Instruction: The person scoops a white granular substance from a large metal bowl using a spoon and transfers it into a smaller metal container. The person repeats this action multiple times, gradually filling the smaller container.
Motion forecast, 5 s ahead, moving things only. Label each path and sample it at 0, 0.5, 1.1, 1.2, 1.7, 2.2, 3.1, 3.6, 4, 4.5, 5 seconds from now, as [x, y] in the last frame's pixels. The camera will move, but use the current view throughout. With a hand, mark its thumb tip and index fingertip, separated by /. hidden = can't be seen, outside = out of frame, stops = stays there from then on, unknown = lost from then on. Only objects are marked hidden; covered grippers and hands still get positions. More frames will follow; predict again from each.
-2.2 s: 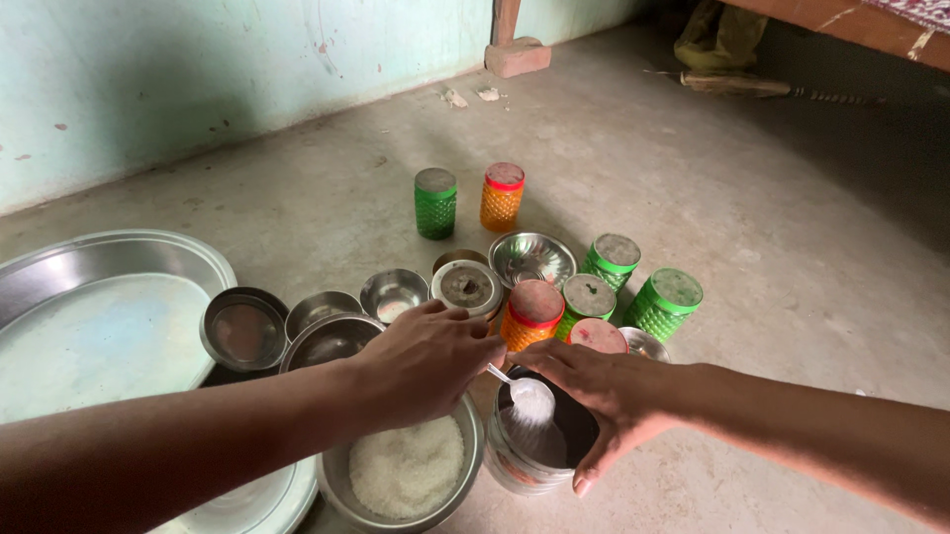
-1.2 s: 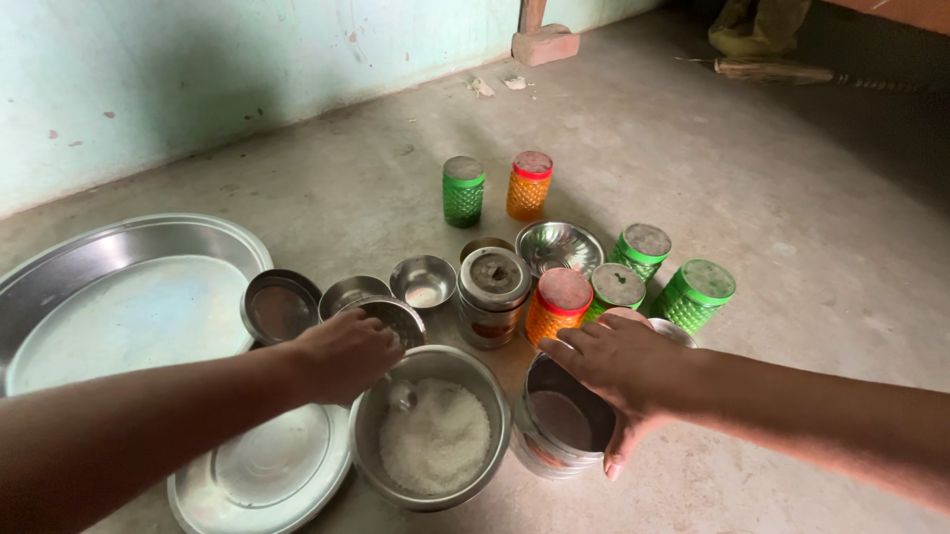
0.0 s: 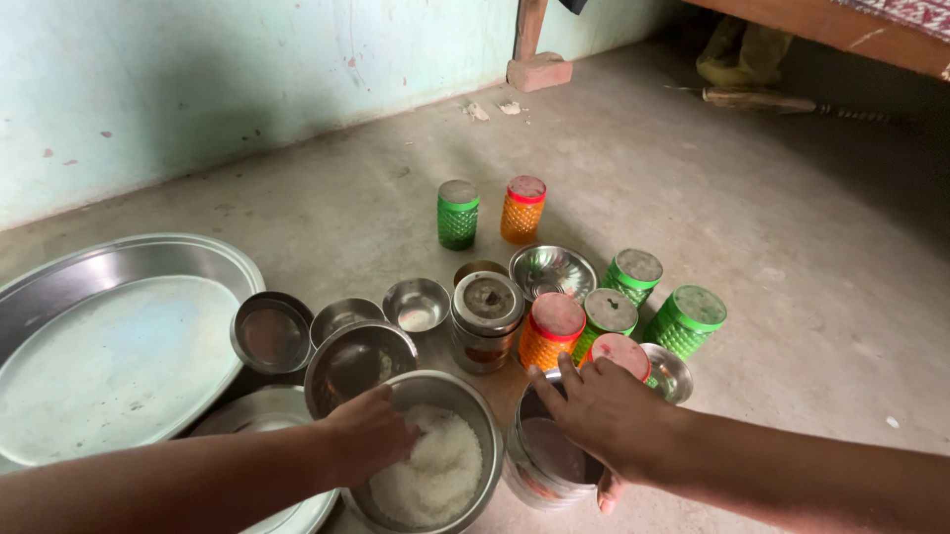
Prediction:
metal spoon: hidden hidden hidden hidden [425, 429] [417, 432] [480, 400] [541, 411] [484, 372] [412, 408] [433, 422]
left hand: [367, 469]/[388, 450] [386, 456]/[388, 456] [385, 449]/[393, 449] [384, 449]/[393, 447] [388, 445]/[396, 443] [384, 445]/[394, 441] [404, 418]/[428, 420] [504, 413]/[527, 392] [429, 396]/[490, 352] [383, 412]/[407, 389] [402, 426]/[417, 415]

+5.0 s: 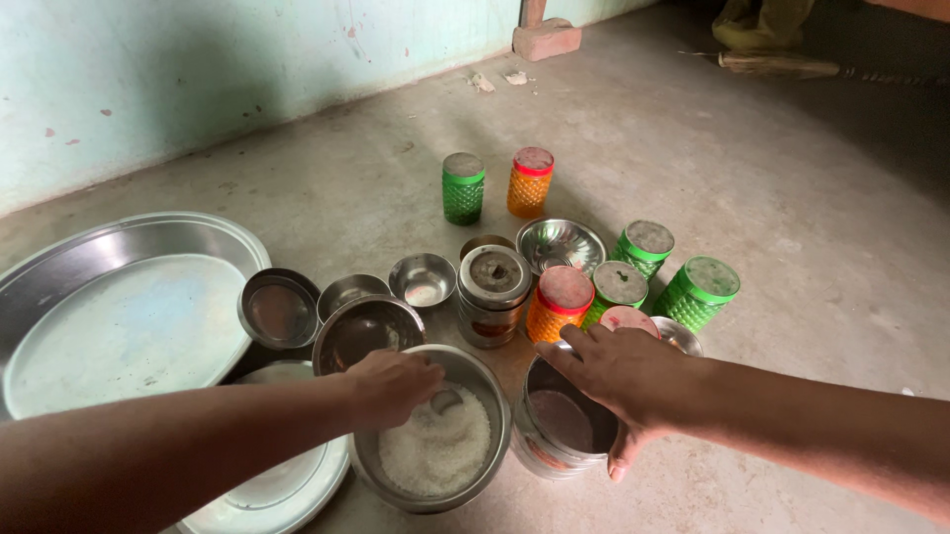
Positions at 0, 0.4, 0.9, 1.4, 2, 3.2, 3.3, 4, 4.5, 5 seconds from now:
metal spoon: [439, 396] [425, 412] [427, 390] [518, 364] [580, 388] [417, 383] [424, 387] [424, 409] [392, 410] [485, 381]
open steel canister: [568, 417] [571, 419] [568, 416] [587, 425] [587, 425] [571, 403] [571, 403] [569, 391] [551, 402] [543, 399]
left hand: [408, 400]/[423, 389] [399, 402]/[412, 401] [379, 382]/[388, 393] [476, 357]/[491, 365] [583, 382]/[592, 359] [374, 379]/[390, 372] [383, 378]/[400, 376] [366, 403]/[394, 402] [308, 413]/[346, 407] [433, 379]/[462, 374]
right hand: [631, 482]/[543, 342] [633, 484]/[544, 342] [631, 485]/[542, 348] [554, 396]/[528, 341] [568, 385]/[570, 383] [606, 373]/[576, 328] [620, 377]/[582, 336] [614, 364]/[581, 317] [581, 374]/[543, 329] [574, 369]/[537, 324]

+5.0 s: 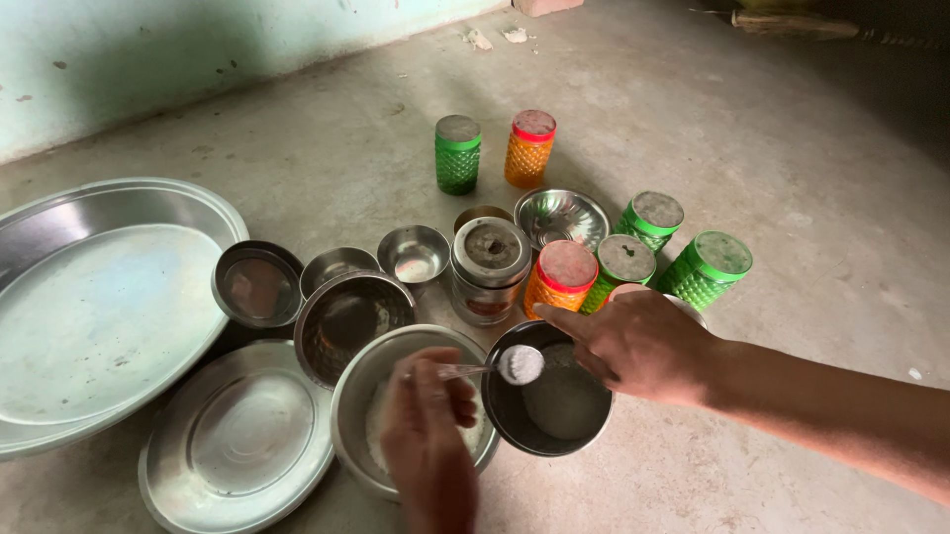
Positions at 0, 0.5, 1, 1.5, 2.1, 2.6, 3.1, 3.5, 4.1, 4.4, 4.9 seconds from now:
metal spoon: [484, 368] [515, 364] [399, 363] [400, 394] [412, 403] [397, 382] [483, 365] [482, 364] [367, 381] [381, 386] [427, 401]
left hand: [427, 366]/[459, 360] [496, 371]/[505, 351] [338, 371]/[362, 359] [368, 389]/[378, 385] [361, 408]/[384, 402] [316, 388]/[352, 382] [452, 369]/[467, 356] [446, 372]/[458, 359] [355, 385]/[362, 369] [357, 403]/[362, 384] [389, 407]/[404, 402]

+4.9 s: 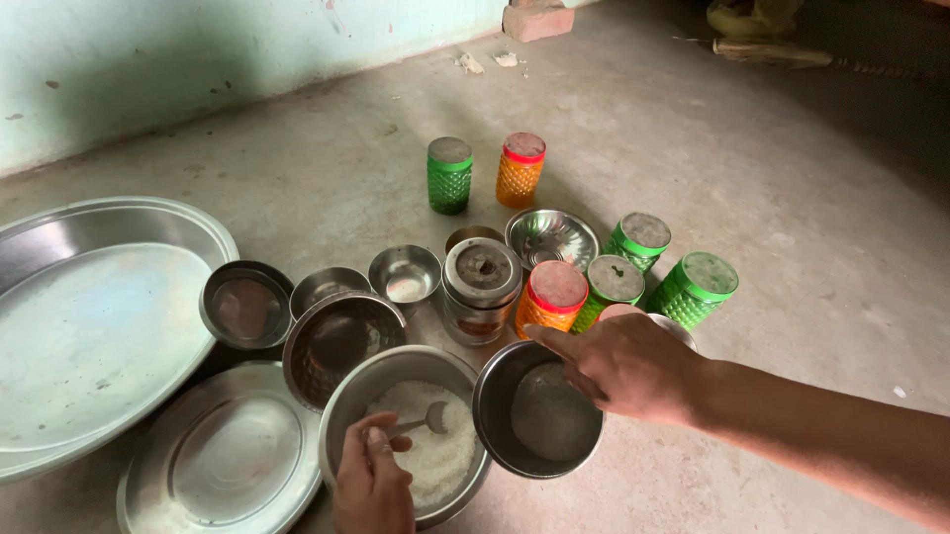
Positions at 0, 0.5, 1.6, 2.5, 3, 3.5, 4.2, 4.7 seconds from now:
metal spoon: [414, 424] [381, 419] [385, 387] [418, 432] [384, 420] [493, 384] [495, 421] [402, 394]
left hand: [374, 432]/[390, 426] [292, 438]/[330, 431] [326, 402]/[354, 395] [368, 429]/[395, 434] [281, 433]/[325, 428] [466, 400]/[477, 372] [451, 415]/[466, 398] [361, 396]/[368, 390]

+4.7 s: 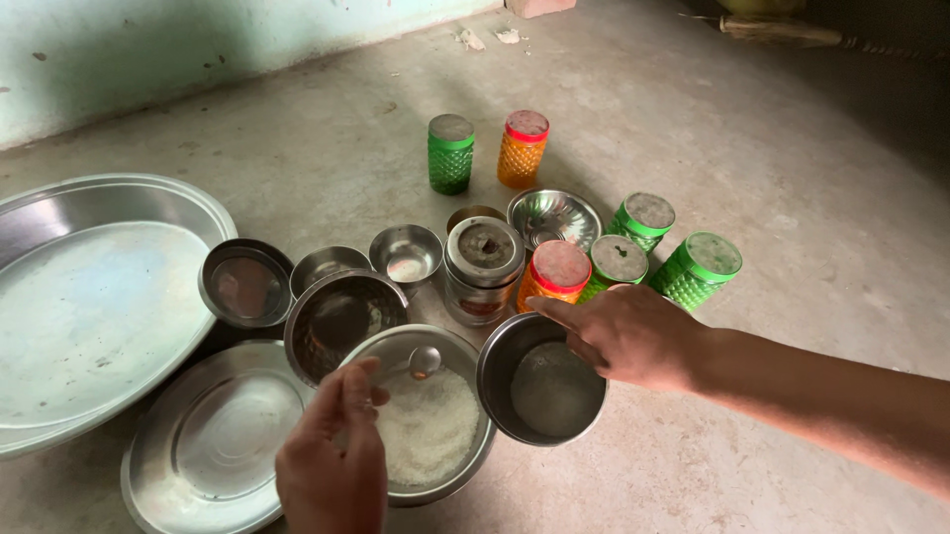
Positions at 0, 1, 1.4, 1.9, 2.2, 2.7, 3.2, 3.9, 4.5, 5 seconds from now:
metal spoon: [401, 371] [404, 410] [393, 389] [482, 361] [444, 365] [381, 412] [409, 419] [380, 396] [468, 367] [435, 354]
left hand: [360, 372]/[367, 367] [332, 414]/[366, 415] [287, 397]/[330, 392] [443, 377]/[460, 363] [372, 378]/[404, 372] [338, 404]/[352, 402] [361, 407]/[381, 409] [276, 398]/[320, 392] [421, 377]/[449, 368] [360, 381]/[398, 370]

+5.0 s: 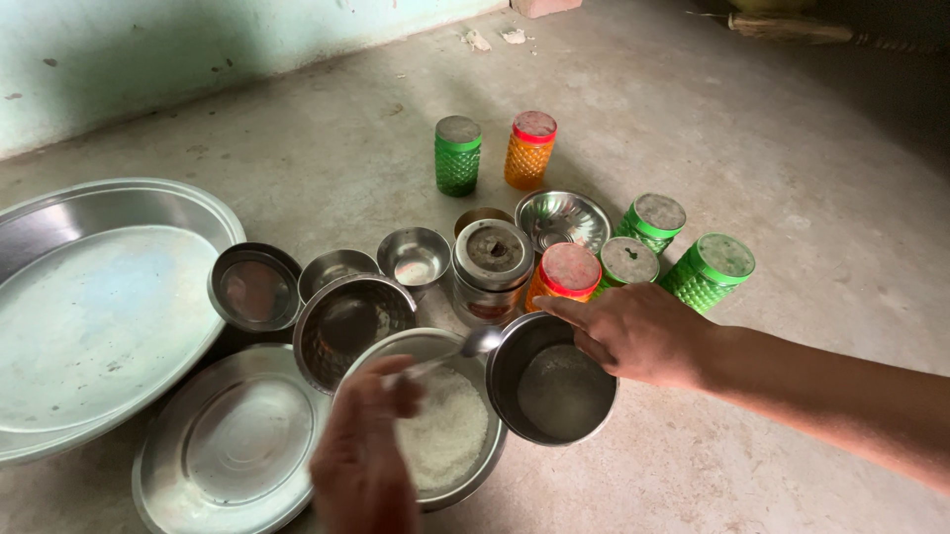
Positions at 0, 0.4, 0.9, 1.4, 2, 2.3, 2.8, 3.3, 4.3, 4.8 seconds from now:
metal spoon: [445, 357] [378, 409] [417, 416] [421, 413] [390, 380] [459, 368] [496, 354] [459, 348] [419, 409] [405, 402]
left hand: [370, 384]/[408, 373] [353, 398]/[358, 396] [375, 406]/[391, 405] [366, 411]/[384, 411] [292, 393]/[333, 385] [365, 381]/[404, 378] [446, 374]/[468, 356] [374, 370]/[415, 360] [370, 407]/[388, 406] [327, 417]/[356, 407]

